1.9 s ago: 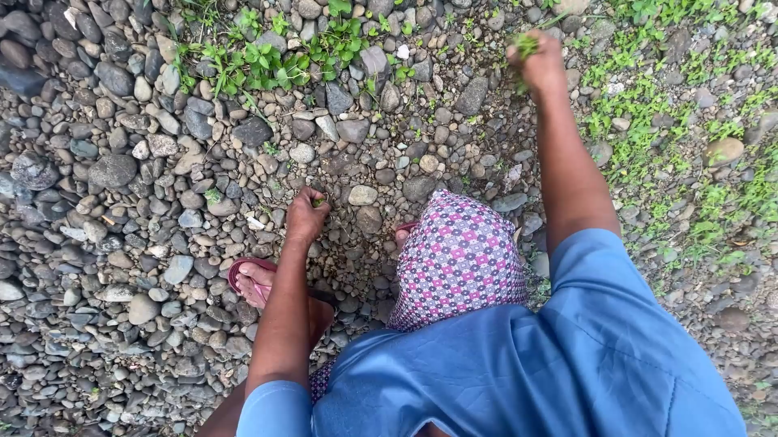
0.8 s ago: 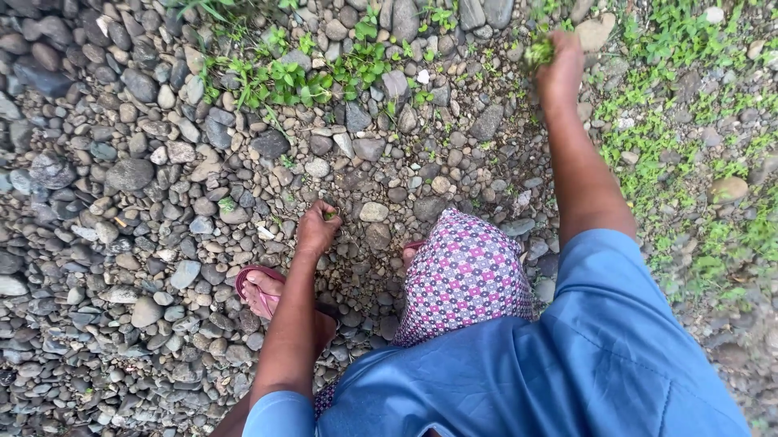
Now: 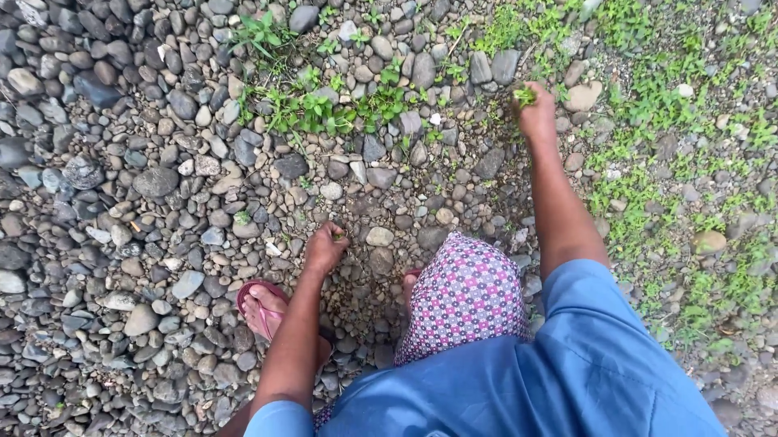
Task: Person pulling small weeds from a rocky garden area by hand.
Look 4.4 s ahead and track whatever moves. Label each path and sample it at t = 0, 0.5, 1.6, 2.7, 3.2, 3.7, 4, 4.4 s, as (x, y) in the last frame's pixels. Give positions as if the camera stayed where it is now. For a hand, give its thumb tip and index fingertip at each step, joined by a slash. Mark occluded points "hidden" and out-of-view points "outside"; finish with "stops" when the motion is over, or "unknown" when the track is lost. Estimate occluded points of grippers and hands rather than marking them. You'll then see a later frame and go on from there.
leafy bunch of green weeds: (524, 96) (488, 99) (544, 79) (560, 63) (500, 52) (530, 48) (482, 132) (418, 130)
small green weed sprig: (338, 235) (339, 237) (350, 236) (362, 238) (362, 240) (362, 242) (382, 222) hidden
left hand: (347, 244)/(344, 239) (349, 242)/(345, 237) (351, 243)/(354, 237) (365, 242)/(369, 237) (366, 245)/(369, 238) (367, 247)/(367, 240) (388, 228)/(390, 207) (436, 192)/(390, 148)
right hand: (509, 105)/(512, 93) (495, 108)/(480, 89) (532, 76)/(547, 63) (558, 72)/(562, 53) (511, 44)/(507, 33) (540, 54)/(521, 38) (458, 147)/(463, 124) (404, 151)/(404, 138)

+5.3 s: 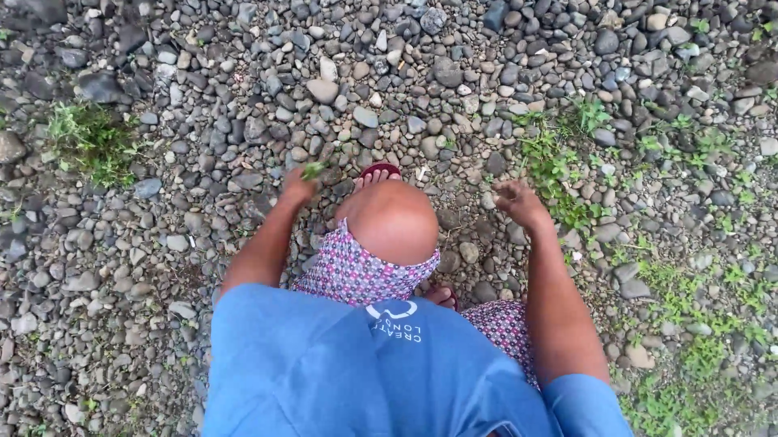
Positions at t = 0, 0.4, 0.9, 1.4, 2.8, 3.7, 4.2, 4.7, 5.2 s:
leafy bunch of green weeds: (314, 171) (66, 117) (113, 144) (113, 144) (113, 144) hidden hidden hidden hidden
small tuft of green weeds: hidden hidden hidden hidden (500, 112) (517, 131) (527, 142) (526, 131) (526, 121)
handful of green weeds with roots: hidden hidden hidden hidden (569, 227) (551, 200) (542, 186) (550, 212) (574, 177)
left hand: (321, 182)/(314, 172) (74, 129)/(57, 133) (420, 198)/(436, 203) (436, 190)/(438, 182) (492, 113)/(506, 113) (535, 140)/(537, 142) (522, 144)/(524, 148) (538, 156)/(548, 162) (521, 122)/(532, 127)
right hand: (500, 203)/(499, 188) (575, 191)/(577, 183) (664, 233)/(688, 239) (643, 245)/(655, 238) (568, 233)/(575, 229) (543, 170)/(550, 162) (532, 189)/(536, 184) (545, 213)/(550, 209) (566, 186)/(580, 169)

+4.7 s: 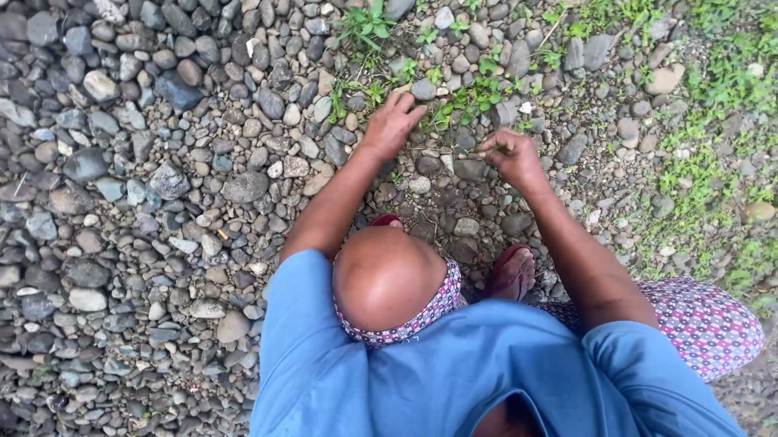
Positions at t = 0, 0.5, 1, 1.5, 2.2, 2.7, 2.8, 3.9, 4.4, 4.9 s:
small tuft of green weeds: (369, 131) (355, 124) (338, 106) (322, 87) (369, 104) (369, 112) (371, 113) (317, 112) (329, 105) (340, 99)
handful of green weeds with roots: (483, 152) (453, 102) (473, 98) (482, 108) (456, 115) hidden hidden hidden hidden hidden
left hand: (402, 120)/(415, 114) (353, 129)/(366, 121) (330, 102)/(338, 87) (324, 101)/(332, 90) (361, 117)/(372, 94) (371, 92)/(378, 86) (376, 92)/(373, 83) (293, 128)/(305, 123) (320, 128)/(340, 118) (367, 114)/(367, 99)
right hand: (480, 157)/(480, 151) (461, 118)/(446, 88) (476, 110)/(466, 92) (483, 121)/(475, 95) (457, 130)/(446, 98) (460, 139)/(447, 101) stops

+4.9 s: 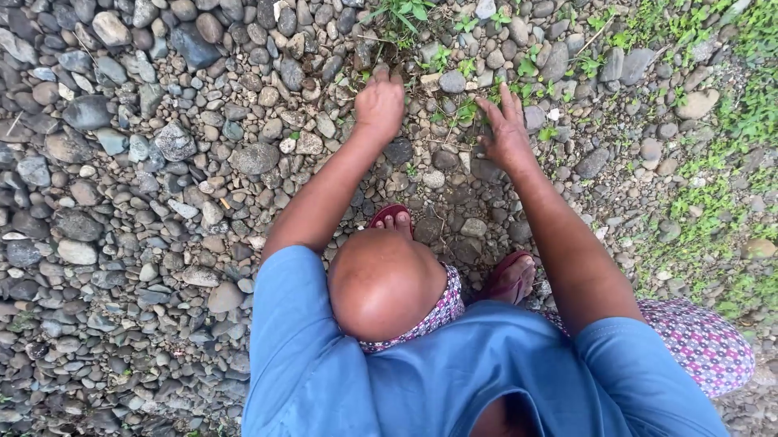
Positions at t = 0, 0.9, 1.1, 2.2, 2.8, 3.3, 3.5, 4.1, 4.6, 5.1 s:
small tuft of green weeds: (366, 78) (328, 99) (376, 97) hidden (365, 53) hidden hidden hidden (414, 74) hidden
handful of green weeds with roots: hidden hidden (486, 116) (507, 141) (463, 110) (508, 113) (514, 116) (485, 101) (507, 134) (512, 152)
round gray pebble: (452, 81) (452, 81) (452, 81) (452, 81) (452, 81) (452, 81) (452, 81) (452, 81) (432, 18) (436, 21)
left hand: (392, 99)/(394, 82) (304, 94)/(313, 93) (360, 103)/(364, 105) (427, 40)/(422, 45) (374, 58)/(374, 59) (452, 38)/(451, 37) (448, 41)/(447, 62) (437, 112)/(466, 108) (397, 68)/(419, 35) (426, 109)/(438, 88)
right hand: (488, 142)/(473, 97) (486, 143)/(471, 100) (486, 117)/(491, 95) (505, 146)/(503, 143) (466, 112)/(468, 107) (503, 114)/(508, 116) (510, 119)/(509, 119) (491, 97)/(484, 106) (497, 141)/(494, 134) (502, 157)/(501, 149)

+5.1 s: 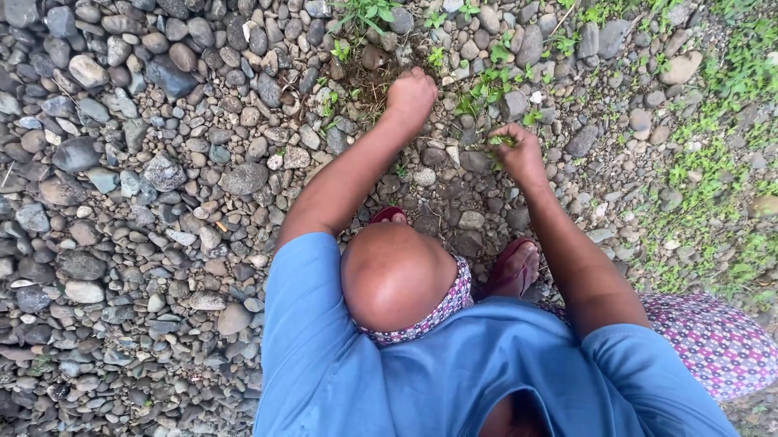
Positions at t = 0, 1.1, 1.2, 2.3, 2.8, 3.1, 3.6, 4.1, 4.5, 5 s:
small tuft of green weeds: hidden (347, 64) (336, 61) (354, 119) stops
handful of green weeds with roots: (500, 141) (477, 112) (481, 107) (471, 97) (471, 94) (470, 92) (479, 108) (489, 124) (514, 97) (487, 83)
left hand: (410, 109)/(419, 87) (337, 97)/(350, 79) (333, 77)/(341, 70) (357, 114)/(350, 104) stops
right hand: (491, 147)/(489, 140) (470, 115)/(476, 110) (473, 114)/(478, 96) (458, 108)/(463, 83) (470, 105)/(471, 105) (465, 98)/(474, 100) (471, 98)/(472, 110) (490, 110)/(496, 113) (518, 91)/(517, 93) (487, 96)/(497, 90)

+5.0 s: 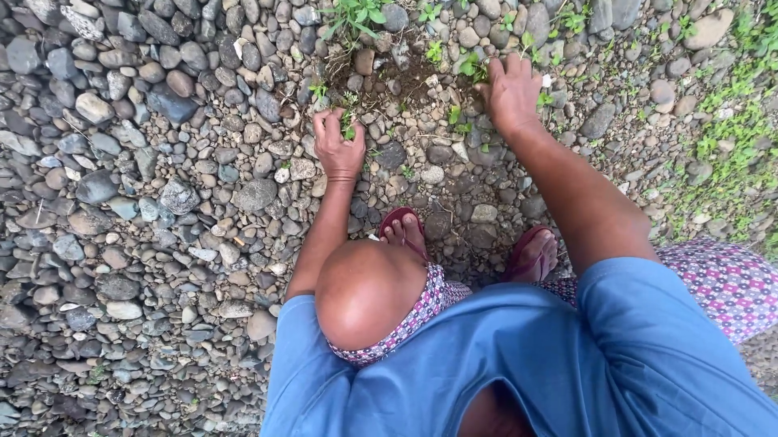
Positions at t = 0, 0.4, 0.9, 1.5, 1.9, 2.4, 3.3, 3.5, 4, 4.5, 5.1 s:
small tuft of green weeds: (348, 127) (350, 123) (350, 121) (349, 124) (347, 126) (347, 126) (382, 131) (391, 132) (374, 155) (357, 178) (403, 178)
handful of green weeds with roots: (481, 75) (486, 67) (491, 70) (592, 50) (504, 75) (562, 89) (499, 125) (494, 125) (531, 142) (506, 132) (519, 122)
left hand: (349, 121)/(343, 114) (350, 119)/(344, 113) (351, 118)/(344, 111) (350, 119)/(343, 112) (350, 121)/(341, 115) (346, 119)/(340, 113) (410, 129)/(414, 139) (386, 139)/(395, 120) (420, 158)/(438, 164) (366, 184)/(373, 171) (382, 182)/(398, 176)
right hand: (482, 89)/(492, 82) (479, 86)/(489, 67) (485, 71)/(494, 80) (585, 59)/(575, 62) (514, 79)/(507, 74) (558, 98)/(559, 91) (487, 135)/(499, 102) (489, 142)/(493, 117) (519, 151)/(514, 149) (523, 140)/(503, 127) (523, 130)/(514, 117)

